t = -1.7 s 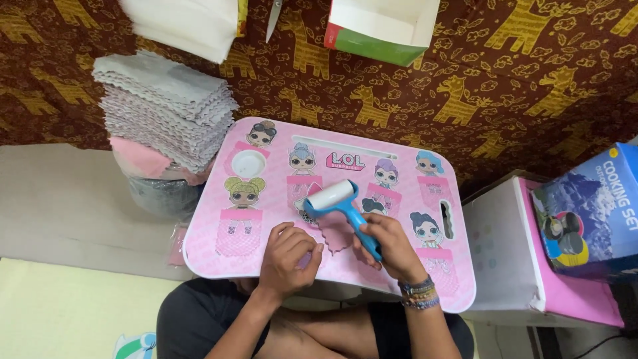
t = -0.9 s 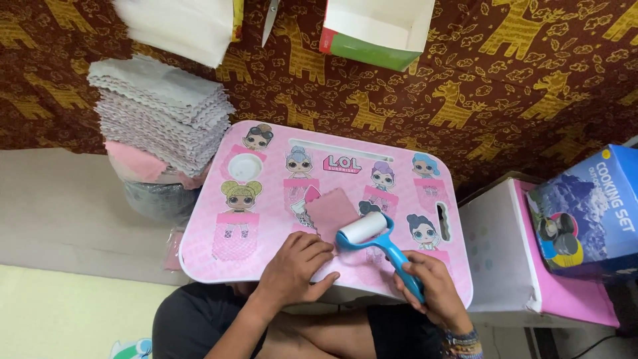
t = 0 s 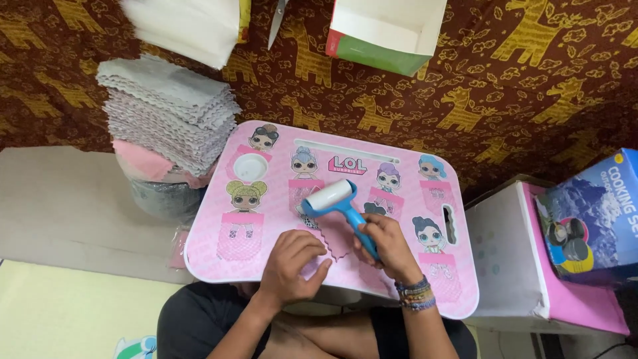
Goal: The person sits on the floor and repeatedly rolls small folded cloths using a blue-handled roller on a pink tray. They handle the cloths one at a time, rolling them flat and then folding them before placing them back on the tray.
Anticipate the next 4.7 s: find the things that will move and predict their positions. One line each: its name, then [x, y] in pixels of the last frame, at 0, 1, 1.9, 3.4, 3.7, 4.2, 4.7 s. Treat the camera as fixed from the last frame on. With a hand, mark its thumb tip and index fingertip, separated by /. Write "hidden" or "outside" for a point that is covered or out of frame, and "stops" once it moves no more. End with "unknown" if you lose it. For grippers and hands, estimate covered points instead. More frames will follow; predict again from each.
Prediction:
blue-handled lint roller: [342, 206] [390, 251] [350, 200] [375, 215] [359, 195] [353, 219] [381, 256]
left hand: [330, 259]/[324, 255] [343, 275]/[339, 260] [339, 268]/[332, 262] [332, 262]/[326, 258] stops
right hand: [360, 224]/[355, 231] [416, 277]/[399, 271] [371, 220]/[360, 222] [398, 235]/[387, 240] [380, 212]/[379, 225] [375, 240]/[362, 241] [404, 279]/[388, 275]

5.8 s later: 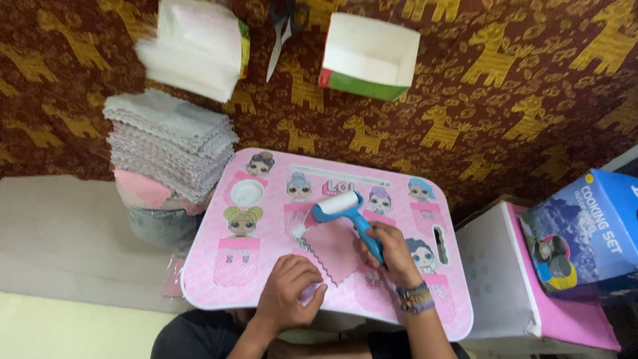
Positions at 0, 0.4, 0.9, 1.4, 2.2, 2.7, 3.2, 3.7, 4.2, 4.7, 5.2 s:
blue-handled lint roller: [351, 213] [441, 183] [383, 70] [371, 92] stops
pink zigzag-edged cloth: [334, 250] [334, 250] [334, 250] [334, 250] [349, 281] [351, 281] [348, 271] [345, 268] [341, 267] [340, 266] [339, 250]
left hand: [326, 284]/[319, 284] [327, 285]/[320, 283] [328, 281]/[320, 280] [326, 281]/[320, 283] [338, 337]/[335, 277] [323, 301]/[328, 292] [323, 271]/[318, 276] [322, 270]/[317, 250] [321, 270]/[317, 251] [319, 269]/[317, 250] [329, 278]/[321, 264]
right hand: [368, 230]/[361, 236] [442, 202]/[429, 194] [380, 114]/[370, 94] [389, 107]/[358, 112] [378, 299]/[365, 280] [366, 305]/[363, 298] [364, 275]/[367, 265] [361, 270]/[365, 258] [359, 269]/[362, 262] [358, 270]/[352, 266] [343, 249]/[334, 238]

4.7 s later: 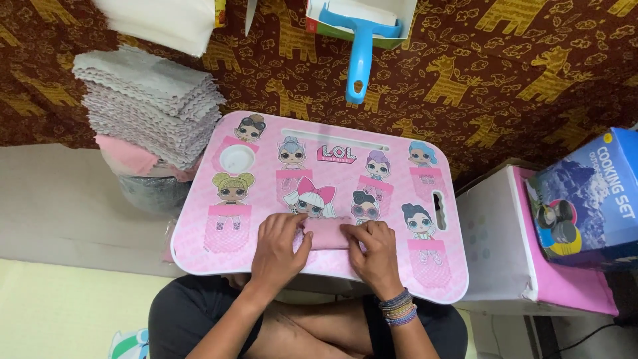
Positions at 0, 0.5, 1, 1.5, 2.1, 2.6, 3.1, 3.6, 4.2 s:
blue-handled lint roller: [362, 41] [362, 41] [362, 41] [358, 32] [360, 214] [347, 217] [362, 249] [382, 229] [348, 213]
pink zigzag-edged cloth: [327, 233] [326, 216] [303, 229] stops
left hand: [310, 235]/[307, 217] [319, 244]/[311, 231] [319, 250]/[314, 231] [320, 250]/[313, 234] [319, 250]/[314, 235] [317, 249]/[312, 237] [305, 241]/[305, 235] [303, 238]/[304, 232] [299, 236]/[301, 229]
right hand: [349, 236]/[344, 232] [335, 216]/[326, 204] [346, 175]/[343, 159] [363, 40]/[348, 40] [364, 259]/[357, 233] [349, 249]/[344, 235] [374, 287]/[360, 267] [423, 246]/[399, 234] [380, 218]/[360, 217]

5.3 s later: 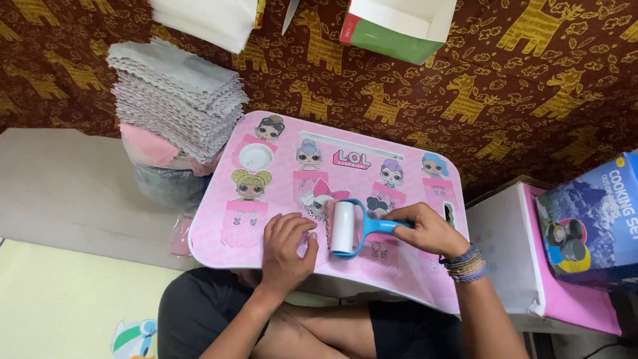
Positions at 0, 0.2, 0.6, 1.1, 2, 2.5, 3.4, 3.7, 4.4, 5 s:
blue-handled lint roller: [365, 225] [360, 225] [379, 209] [367, 236] [371, 249] [344, 211] [363, 251] [386, 268] [351, 229] [339, 209]
left hand: [313, 235]/[316, 228] [312, 235]/[315, 228] [311, 234]/[313, 228] [309, 235]/[312, 229] [304, 232]/[305, 219] stops
right hand: [394, 229]/[378, 226] [389, 232]/[373, 228] [407, 227]/[393, 210] [393, 251]/[378, 236] [391, 273]/[381, 252] [361, 230]/[353, 212] [374, 280]/[372, 257] [406, 298]/[399, 273] [375, 245]/[363, 229] [367, 213]/[354, 208]

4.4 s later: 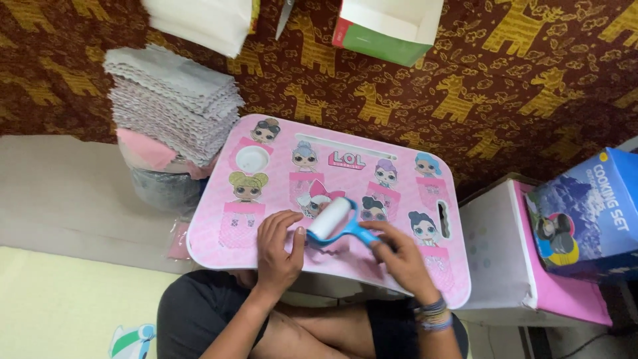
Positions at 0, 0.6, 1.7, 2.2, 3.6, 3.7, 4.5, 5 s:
blue-handled lint roller: [348, 226] [336, 208] [398, 33] [382, 47] [379, 51] stops
left hand: [299, 229]/[302, 218] [299, 229]/[302, 218] [305, 231]/[305, 220] [307, 232]/[306, 223] [196, 4]/[194, 5] outside/[193, 1] [197, 12]/[189, 9] [164, 58]/[194, 57]
right hand: [372, 241]/[360, 226] [364, 211]/[351, 207] [393, 65]/[392, 51] [381, 67]/[380, 59] [403, 236]/[403, 228] [404, 237]/[403, 228] [402, 238]/[399, 232] [403, 238]/[398, 233]

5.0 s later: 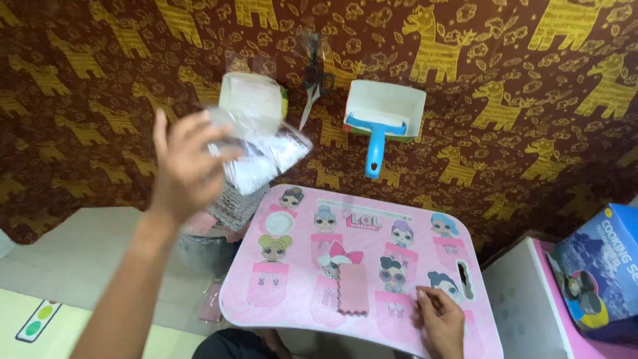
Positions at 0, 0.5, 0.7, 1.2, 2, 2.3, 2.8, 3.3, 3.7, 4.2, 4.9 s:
pink zigzag-edged cloth: [352, 288] [352, 288] [352, 288] [352, 288] [387, 292] [396, 261] [410, 259] [399, 251] [383, 263] [376, 283] [369, 286]
clear plastic bag: [261, 152] [319, 278] [320, 282] [326, 258] [330, 248] [341, 254] [341, 255] [342, 261] [342, 263] [348, 271] [341, 280]
left hand: [220, 154]/[240, 152] [297, 290]/[313, 292] [279, 278]/[270, 242] [298, 273]/[303, 265] [313, 269]/[308, 261] [328, 279]/[324, 269] [328, 277]/[325, 267] [334, 287]/[334, 276] [334, 288]/[334, 274] [330, 280]/[336, 272] [324, 280]/[332, 267]
right hand: [420, 295]/[415, 290] [360, 275]/[370, 250] [363, 275]/[376, 252] [363, 278]/[366, 257] [388, 297]/[392, 298] [396, 265]/[402, 258] [409, 265]/[418, 256] [399, 256]/[408, 249] [386, 265]/[396, 255] [391, 273]/[388, 270] [379, 276]/[378, 255]

